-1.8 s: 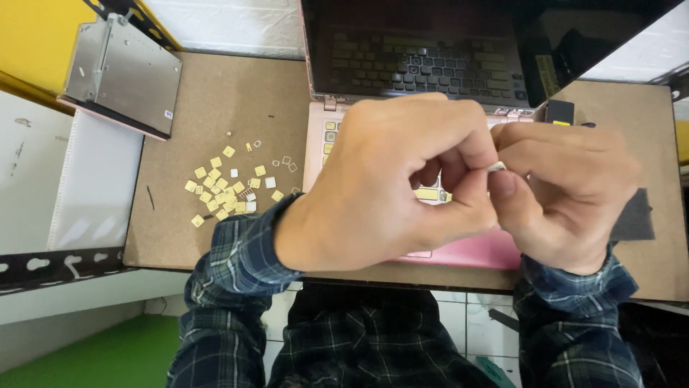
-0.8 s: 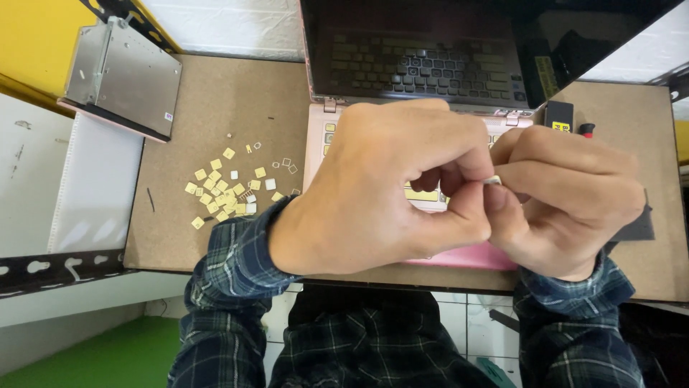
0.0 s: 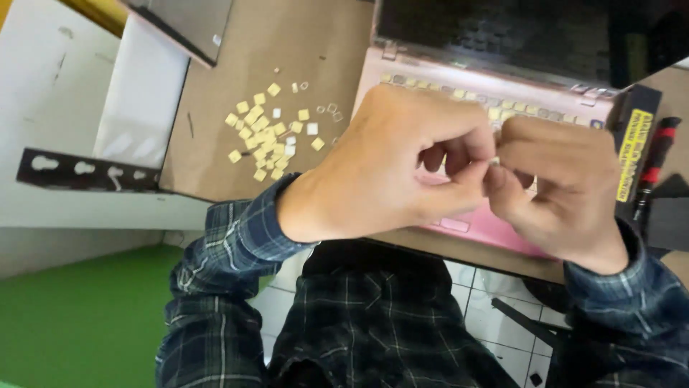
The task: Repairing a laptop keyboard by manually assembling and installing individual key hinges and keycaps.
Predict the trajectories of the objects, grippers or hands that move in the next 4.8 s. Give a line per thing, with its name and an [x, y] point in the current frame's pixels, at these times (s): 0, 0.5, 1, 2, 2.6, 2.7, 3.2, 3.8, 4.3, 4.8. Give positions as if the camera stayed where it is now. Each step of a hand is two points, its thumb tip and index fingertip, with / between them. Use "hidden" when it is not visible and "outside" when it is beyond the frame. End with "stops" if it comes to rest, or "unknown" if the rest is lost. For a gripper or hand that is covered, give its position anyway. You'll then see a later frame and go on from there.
yellow Windows-logo keycap with white underside: [494, 162] [464, 205] [466, 215] [463, 215] [441, 226] [429, 232] [415, 244] [402, 235] [400, 230] [397, 226]
small white inner key hinge: hidden [298, 182] [298, 182] [298, 182] [335, 188] [374, 209] [413, 245] hidden hidden hidden
left hand: [489, 173]/[472, 184] [254, 149]/[260, 140] [268, 152]/[271, 152] [276, 171]/[277, 163] [344, 196]/[341, 178] [377, 220]/[376, 208] [408, 245]/[410, 240] [397, 230]/[398, 234] [393, 228]/[397, 234] [390, 226]/[391, 234]
right hand: [482, 162]/[493, 191] [463, 207]/[444, 214] [464, 214]/[451, 229] [460, 212]/[448, 230] [438, 224]/[428, 244] [426, 230]/[420, 254] [415, 250]/[406, 256] [399, 238]/[398, 243] [396, 229]/[400, 240] [393, 225]/[398, 238]

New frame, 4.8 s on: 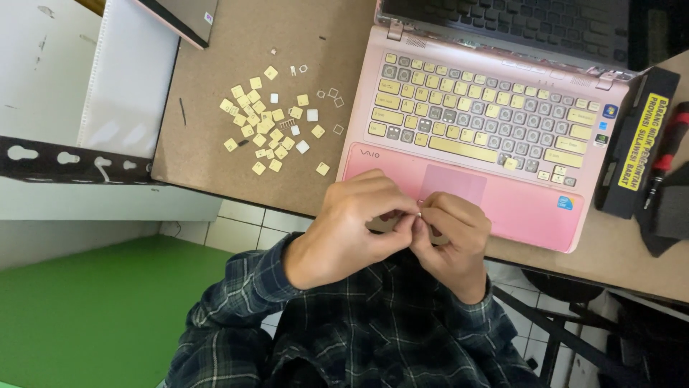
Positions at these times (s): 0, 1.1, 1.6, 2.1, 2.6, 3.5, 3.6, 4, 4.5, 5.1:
yellow Windows-logo keycap with white underside: [419, 212] [471, 199] [472, 200] [470, 201] [471, 200] [471, 199] [464, 201] [477, 243] [458, 246] [457, 245]
square white key hinge frame: [333, 93] [333, 93] [333, 93] [333, 93] [333, 93] [333, 88] [362, 103] [467, 219] hidden hidden
left hand: [412, 213]/[413, 222] [274, 137]/[277, 135] [275, 105]/[273, 103] [296, 70]/[300, 78] [297, 70]/[303, 65] [335, 90]/[335, 88] [355, 111]/[363, 101] [458, 222]/[459, 219] [458, 249]/[466, 240] [452, 244]/[458, 240]
right hand: [414, 211]/[417, 225] [473, 195]/[461, 216] [475, 201]/[463, 215] [475, 200]/[462, 216] [475, 200]/[463, 212] [475, 199]/[460, 213] [465, 198]/[451, 215] [482, 253]/[460, 252] [462, 254]/[446, 251] [449, 243]/[467, 234]

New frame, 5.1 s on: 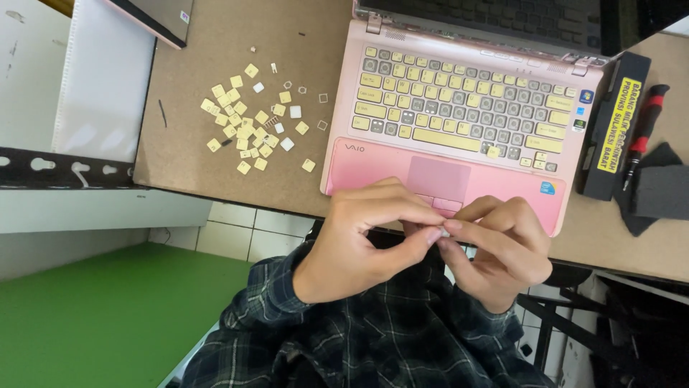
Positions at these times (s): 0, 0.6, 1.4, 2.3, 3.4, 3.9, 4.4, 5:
yellow Windows-logo keycap with white underside: [444, 231] [470, 229] [458, 232] [456, 233] [452, 230] [451, 230] [453, 228] [455, 222]
left hand: [438, 229]/[444, 225] [426, 220]/[436, 210] [437, 233]/[436, 230] [446, 231]/[451, 226] [442, 225]/[450, 224] [439, 223]/[443, 229] [448, 225]/[455, 220] [449, 224]/[450, 214]
right hand: [437, 230]/[454, 220] [467, 232]/[480, 211] [448, 239]/[469, 224] [446, 237]/[464, 220] [453, 230]/[459, 221] [455, 229]/[455, 220] [455, 225]/[459, 222] [452, 231]/[458, 212]

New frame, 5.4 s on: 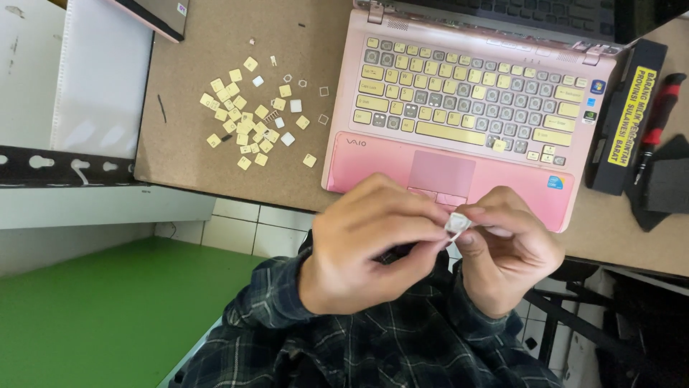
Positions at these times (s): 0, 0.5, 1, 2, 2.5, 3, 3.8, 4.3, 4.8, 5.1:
yellow Windows-logo keycap with white underside: [458, 223] [451, 232] [449, 215] [490, 186] [466, 218] [464, 220] [468, 235] [470, 246] [474, 253] [485, 257]
square white key hinge frame: [453, 237] hidden hidden hidden [458, 192] [456, 205] [460, 215] [462, 220] [465, 229] [480, 237]
left hand: [449, 229]/[445, 235] [429, 211]/[444, 217] [442, 211]/[444, 215] [401, 145]/[419, 148] [457, 211]/[464, 208] [463, 217]/[462, 220] [468, 235]/[461, 232] [462, 242]/[461, 236] [466, 248]/[457, 248] [479, 260]/[473, 255]
right hand: [462, 227]/[471, 215] [457, 229]/[467, 205] [449, 219]/[457, 193] [496, 175]/[508, 161] [467, 211]/[469, 224] [457, 219]/[473, 199] [482, 236]/[508, 244] [500, 276]/[522, 280] [502, 272]/[468, 269] [488, 264]/[470, 274]

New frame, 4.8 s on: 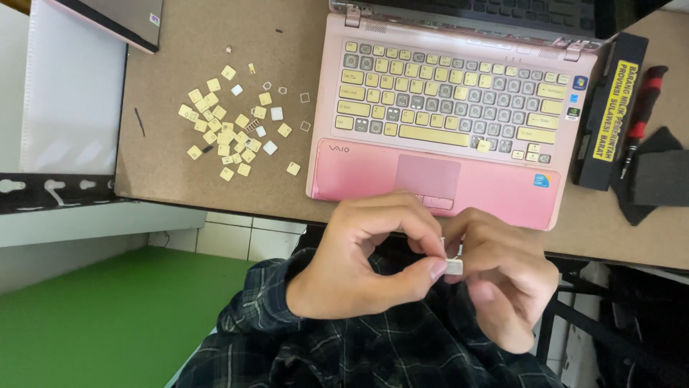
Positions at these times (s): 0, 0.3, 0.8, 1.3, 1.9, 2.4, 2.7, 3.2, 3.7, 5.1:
yellow Windows-logo keycap with white underside: [453, 266] [464, 270] [461, 278] [461, 272] [463, 276] [462, 275] [464, 279] [457, 268] [460, 258] [439, 239]
square white key hinge frame: [442, 241] [457, 252] [452, 254] [450, 249] [451, 251] [451, 250] [452, 252] [443, 244] [446, 236] hidden
left hand: [444, 261]/[435, 262] [456, 275]/[450, 269] [453, 274]/[447, 275] [451, 264]/[447, 266] [454, 268]/[449, 266] [453, 265]/[449, 265] [452, 273]/[452, 267] [446, 258]/[440, 262] [450, 253]/[445, 255] [294, 163]/[298, 157]
right hand: [480, 286]/[449, 281] [466, 278]/[451, 286] [462, 287]/[448, 289] [462, 278]/[445, 281] [466, 283]/[444, 281] [466, 282]/[444, 274] [465, 281]/[443, 276] [458, 273]/[439, 267] [452, 259]/[485, 243] [434, 241]/[448, 228]

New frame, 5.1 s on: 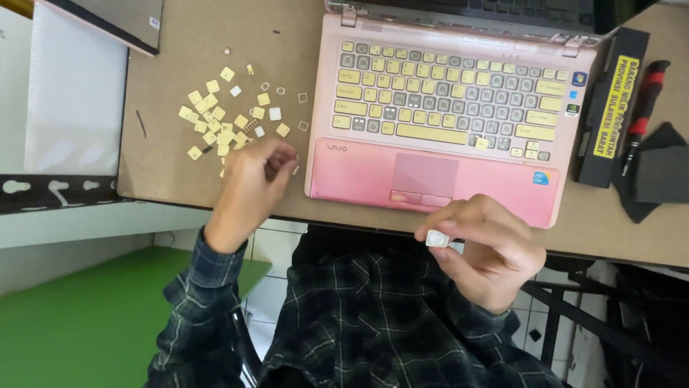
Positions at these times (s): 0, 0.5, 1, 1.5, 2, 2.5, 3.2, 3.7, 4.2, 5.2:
yellow Windows-logo keycap with white underside: [436, 238] [430, 241] [414, 236] [411, 239] [395, 237] [400, 240] [408, 244] [417, 241] stops
small white inner key hinge: [436, 238] [430, 241] [414, 236] [410, 240] [405, 244] [400, 248] [401, 251] [402, 253] [398, 250] [402, 254]
left hand: [294, 164]/[298, 158] [273, 178]/[279, 174] [309, 201]/[312, 199] [386, 239]/[401, 232] [390, 242]/[386, 238] [396, 248]/[387, 250] [396, 249]/[399, 252] [401, 260]/[399, 256] [398, 251]/[397, 251] [396, 248]/[398, 251]
right hand: [431, 241]/[445, 228] [421, 245]/[437, 237] [411, 242]/[418, 226] [403, 238]/[413, 226] [394, 238]/[403, 223] [402, 246]/[411, 228] [406, 236]/[422, 234] [412, 244]/[430, 231] [417, 244]/[431, 227] [421, 250]/[424, 230]

